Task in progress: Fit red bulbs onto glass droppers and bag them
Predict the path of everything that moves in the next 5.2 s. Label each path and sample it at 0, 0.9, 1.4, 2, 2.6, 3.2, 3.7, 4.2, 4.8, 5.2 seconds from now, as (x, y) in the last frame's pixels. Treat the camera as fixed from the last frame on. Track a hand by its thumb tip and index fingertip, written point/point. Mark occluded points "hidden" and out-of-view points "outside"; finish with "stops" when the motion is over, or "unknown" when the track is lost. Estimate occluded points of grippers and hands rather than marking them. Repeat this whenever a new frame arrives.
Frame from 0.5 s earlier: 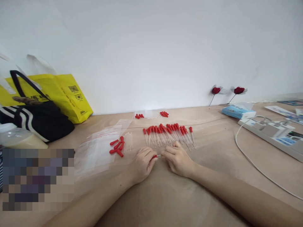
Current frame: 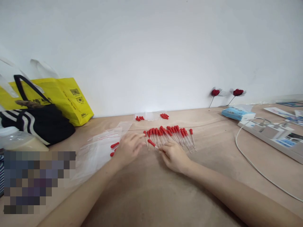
red rubber bulb: hidden hidden (118, 138) (144, 144) (153, 153) (152, 154) (154, 162) (151, 154) hidden hidden
clear glass dropper tube: (132, 144) (132, 144) (143, 143) (158, 141) (163, 152) (162, 154) (163, 159) (160, 155) hidden hidden
left hand: (143, 142)/(145, 138) (123, 138)/(123, 141) (124, 137)/(121, 139) (146, 144)/(144, 141) (155, 154)/(159, 153) (155, 155)/(158, 155) (159, 162)/(159, 164) (155, 155)/(155, 155) (121, 140)/(119, 143) (117, 145)/(115, 144)
right hand: (162, 152)/(160, 154) (144, 139)/(145, 138) (130, 140)/(133, 141) (162, 144)/(159, 145) (170, 156)/(162, 152) (170, 159)/(160, 155) (172, 160)/(164, 162) (165, 158)/(164, 159) (141, 141)/(142, 136) (137, 141)/(140, 139)

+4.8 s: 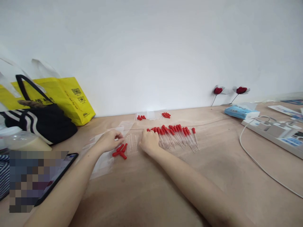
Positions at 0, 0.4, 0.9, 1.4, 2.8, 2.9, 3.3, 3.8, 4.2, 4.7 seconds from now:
red rubber bulb: (115, 142) (114, 141) (123, 135) (156, 153) (158, 157) (157, 154) (153, 146) (139, 133) (143, 134) hidden
clear glass dropper tube: (136, 143) (136, 143) (150, 145) (168, 148) (165, 157) (164, 153) (161, 152) (140, 144) (143, 144) hidden
left hand: (123, 140)/(121, 142) (119, 144)/(117, 143) (125, 137)/(124, 137) (157, 155)/(160, 153) (160, 158)/(160, 161) (160, 157)/(160, 152) (162, 149)/(159, 151) (145, 137)/(141, 135) (142, 134)/(139, 132) (129, 149)/(130, 141)
right hand: (143, 140)/(144, 136) (139, 140)/(142, 139) (143, 139)/(142, 139) (181, 154)/(169, 149) (168, 157)/(165, 159) (168, 154)/(165, 155) (166, 156)/(163, 156) (169, 159)/(165, 159) stops

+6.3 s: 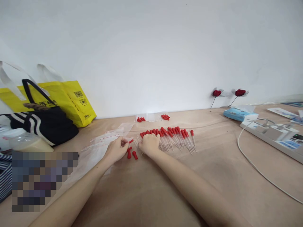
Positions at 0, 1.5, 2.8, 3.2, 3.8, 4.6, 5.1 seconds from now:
red rubber bulb: (130, 142) (150, 155) (152, 159) (154, 161) hidden hidden hidden
red rubber bulb: (115, 156) (115, 156) (115, 156) (115, 156) (121, 153) (127, 150) (130, 143)
clear glass dropper tube: hidden (159, 156) (161, 158) (162, 160) (156, 142) hidden hidden
left hand: (128, 144)/(128, 144) (153, 155)/(155, 155) (158, 165)/(158, 159) (157, 161)/(157, 163) (135, 140)/(136, 141) (130, 147)/(126, 151) (129, 143)/(127, 146)
right hand: (142, 141)/(144, 141) (171, 159)/(162, 156) (170, 158)/(165, 159) (171, 159)/(164, 161) (158, 143)/(158, 147) (143, 141)/(144, 140) (146, 139)/(146, 139)

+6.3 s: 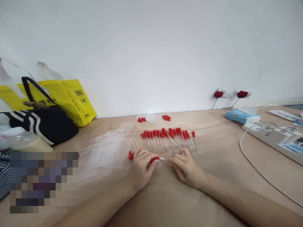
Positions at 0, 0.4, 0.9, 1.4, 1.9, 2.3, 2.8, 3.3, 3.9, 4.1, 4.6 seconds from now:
red rubber bulb: (154, 159) (156, 162) (156, 161) (155, 139) hidden hidden hidden hidden hidden hidden hidden
red rubber bulb: (134, 155) (134, 155) (134, 155) (134, 155) (134, 155) (136, 158) (132, 152) (151, 150) (158, 156) (158, 155) (160, 162)
clear glass dropper tube: (164, 159) (165, 161) (164, 161) (162, 145) hidden hidden hidden hidden hidden hidden hidden
clear glass dropper tube: (136, 146) (136, 146) (136, 146) (136, 146) (136, 146) (136, 146) (151, 147) (168, 148) (170, 155) (169, 156) (170, 162)
left hand: (158, 159)/(159, 160) (159, 161)/(161, 164) (160, 162)/(161, 162) (142, 146)/(143, 143) (132, 151)/(132, 152) (136, 158)/(138, 156) (132, 152)/(130, 153) (152, 152)/(151, 149) (157, 158)/(161, 153) (158, 158)/(162, 156) (161, 163)/(162, 165)
right hand: (174, 163)/(167, 162) (176, 161)/(168, 162) (171, 161)/(165, 163) (166, 149)/(164, 149) (156, 140)/(156, 139) (155, 140)/(154, 140) (139, 147)/(141, 146) (174, 149)/(171, 151) (177, 157)/(172, 158) (176, 159)/(171, 158) (178, 162)/(170, 164)

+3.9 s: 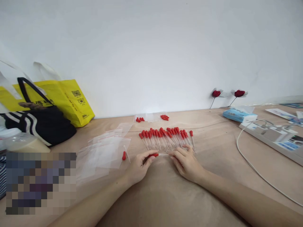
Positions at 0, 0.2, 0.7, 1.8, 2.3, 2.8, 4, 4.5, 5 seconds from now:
red rubber bulb: (154, 155) (154, 155) (155, 161) (170, 134) hidden hidden hidden hidden hidden
red rubber bulb: (124, 156) (124, 156) (124, 156) (124, 156) (127, 150) hidden (155, 152) (153, 154) (153, 155)
clear glass dropper tube: (164, 154) (164, 155) (164, 161) (175, 140) hidden hidden hidden hidden hidden
clear glass dropper tube: (127, 154) (127, 154) (127, 154) (127, 154) (129, 157) hidden (160, 152) (158, 154) (158, 155)
left hand: (154, 157)/(158, 153) (156, 157)/(159, 156) (158, 163)/(159, 165) (132, 147)/(127, 145) (130, 153)/(127, 152) (136, 149)/(137, 146) (156, 154)/(159, 153) (155, 154)/(159, 153) (156, 155)/(159, 155)
right hand: (174, 157)/(169, 157) (174, 158)/(168, 157) (175, 161)/(168, 163) (173, 138)/(172, 140) (172, 135)/(174, 137) (171, 144)/(170, 146) (167, 154)/(162, 153) (167, 154)/(161, 154) (166, 156)/(161, 156)

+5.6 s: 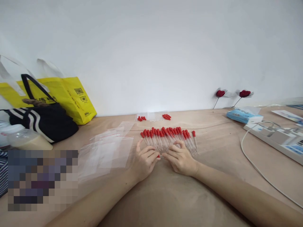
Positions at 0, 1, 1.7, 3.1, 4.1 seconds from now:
red rubber bulb: (158, 158) (155, 156) (157, 144) hidden hidden
clear glass dropper tube: (162, 156) (163, 156) (166, 148) hidden hidden
clear zip bag: (123, 152) (123, 152) (123, 152) (122, 151) (149, 171)
left hand: (159, 157)/(160, 158) (158, 158)/(158, 159) (154, 150)/(155, 143) (133, 158)/(132, 150) (148, 173)/(142, 157)
right hand: (169, 157)/(163, 157) (168, 155)/(167, 156) (169, 149)/(169, 150) (179, 185)/(169, 166) (170, 172)/(164, 164)

